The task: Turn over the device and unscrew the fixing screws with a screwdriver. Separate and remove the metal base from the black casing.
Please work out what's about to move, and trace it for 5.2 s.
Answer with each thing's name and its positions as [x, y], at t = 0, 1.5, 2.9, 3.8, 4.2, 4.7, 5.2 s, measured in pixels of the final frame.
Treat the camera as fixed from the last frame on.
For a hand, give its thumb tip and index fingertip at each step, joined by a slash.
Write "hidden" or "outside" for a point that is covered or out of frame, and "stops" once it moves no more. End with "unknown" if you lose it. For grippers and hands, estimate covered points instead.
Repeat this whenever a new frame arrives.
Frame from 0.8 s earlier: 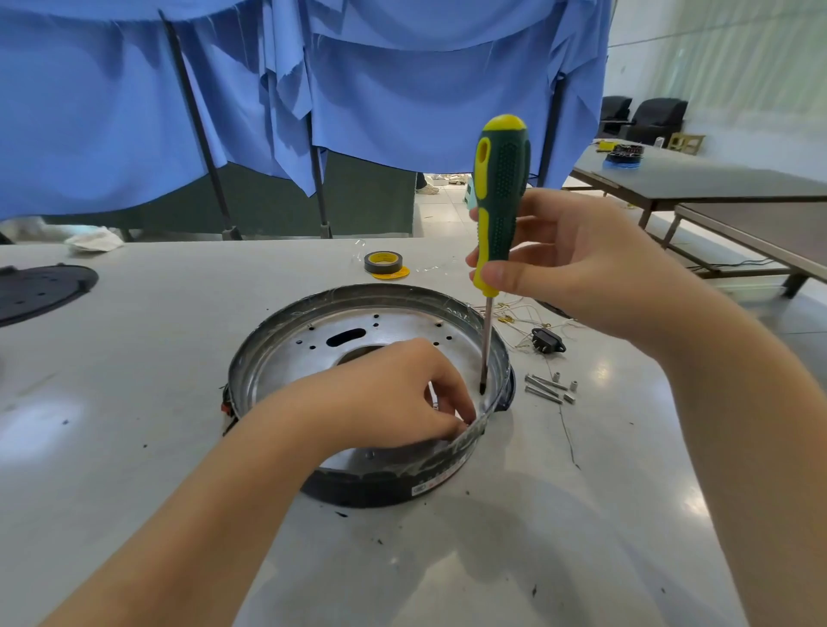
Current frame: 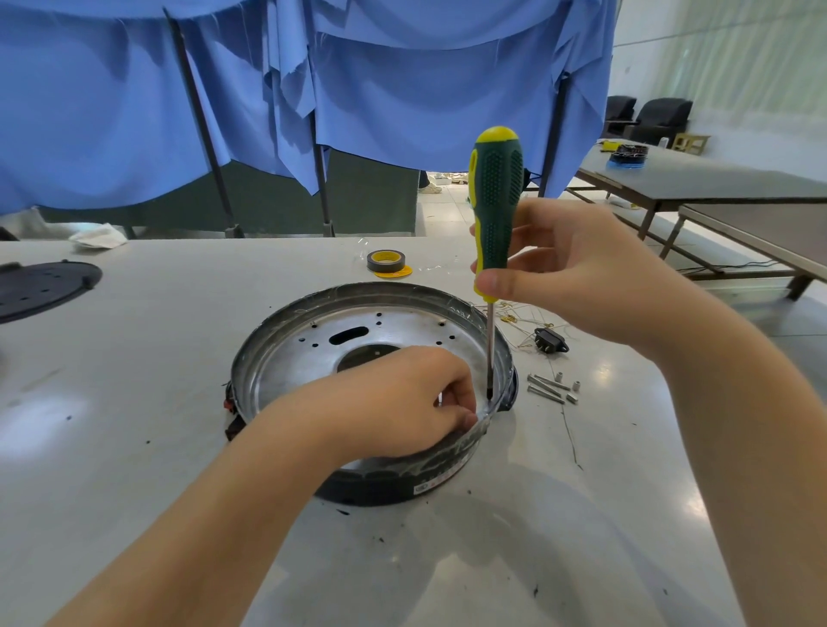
green and yellow screwdriver: [494, 252] [529, 280] [571, 344] [559, 348] [552, 325] [511, 321] [495, 353]
round perforated metal base: [371, 368] [371, 368] [371, 365] [370, 348] [381, 305] [368, 260] [276, 279]
left hand: [479, 407]/[473, 415] [458, 302]/[465, 315] [448, 452]/[452, 410] [467, 421]/[437, 407] [445, 354]/[433, 351] [389, 311]/[389, 306] [319, 319]/[311, 316]
right hand: [473, 283]/[469, 235] [452, 306]/[476, 296] [548, 377]/[559, 365] [499, 348]/[514, 345] [496, 323]/[506, 318] [469, 333]/[483, 338] [458, 376]/[465, 367]

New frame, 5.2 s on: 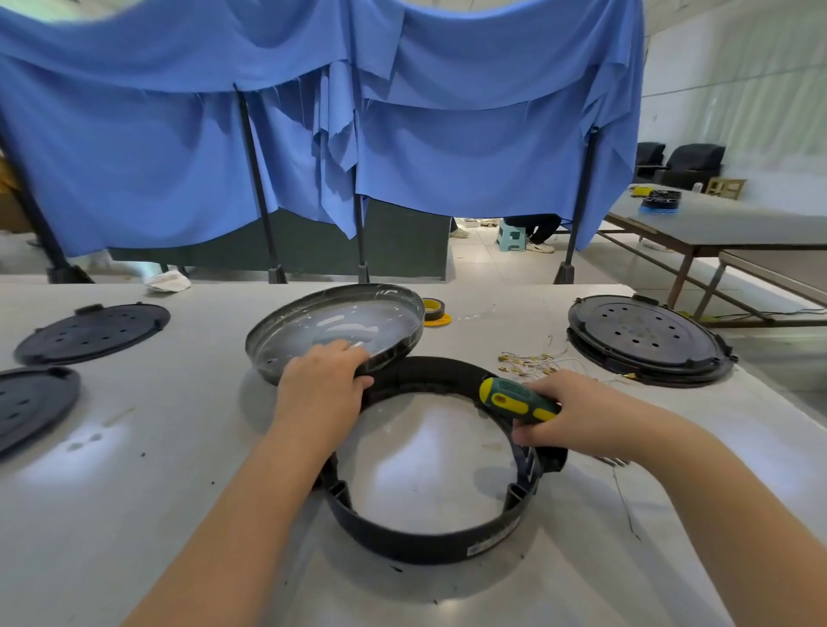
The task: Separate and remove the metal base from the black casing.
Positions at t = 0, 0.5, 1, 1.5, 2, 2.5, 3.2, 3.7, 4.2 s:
green and yellow screwdriver: [543, 410] [548, 414] [551, 416] [555, 407] [563, 409] [577, 380] [604, 388] [671, 435] [661, 455]
round perforated metal base: [336, 332] [313, 348] [317, 356] stops
black ring-shaped casing: [430, 458] [438, 462] [441, 465] [443, 466] [450, 457] [451, 440] [478, 474] [464, 467] [466, 468]
left hand: [371, 369]/[363, 365] [356, 364]/[355, 362] [360, 368]/[350, 400] [450, 385]/[445, 379] [524, 522]/[495, 519] [529, 475]/[494, 492] [596, 537]/[523, 532] [400, 404]/[400, 376] [383, 396]/[401, 374]
right hand: [506, 432]/[512, 422] [527, 441]/[529, 433] [530, 443]/[529, 431] [526, 444]/[539, 433] [523, 435]/[538, 420] [527, 396]/[542, 394] [567, 389]/[579, 392] [628, 433]/[650, 425] [610, 420]/[655, 423]

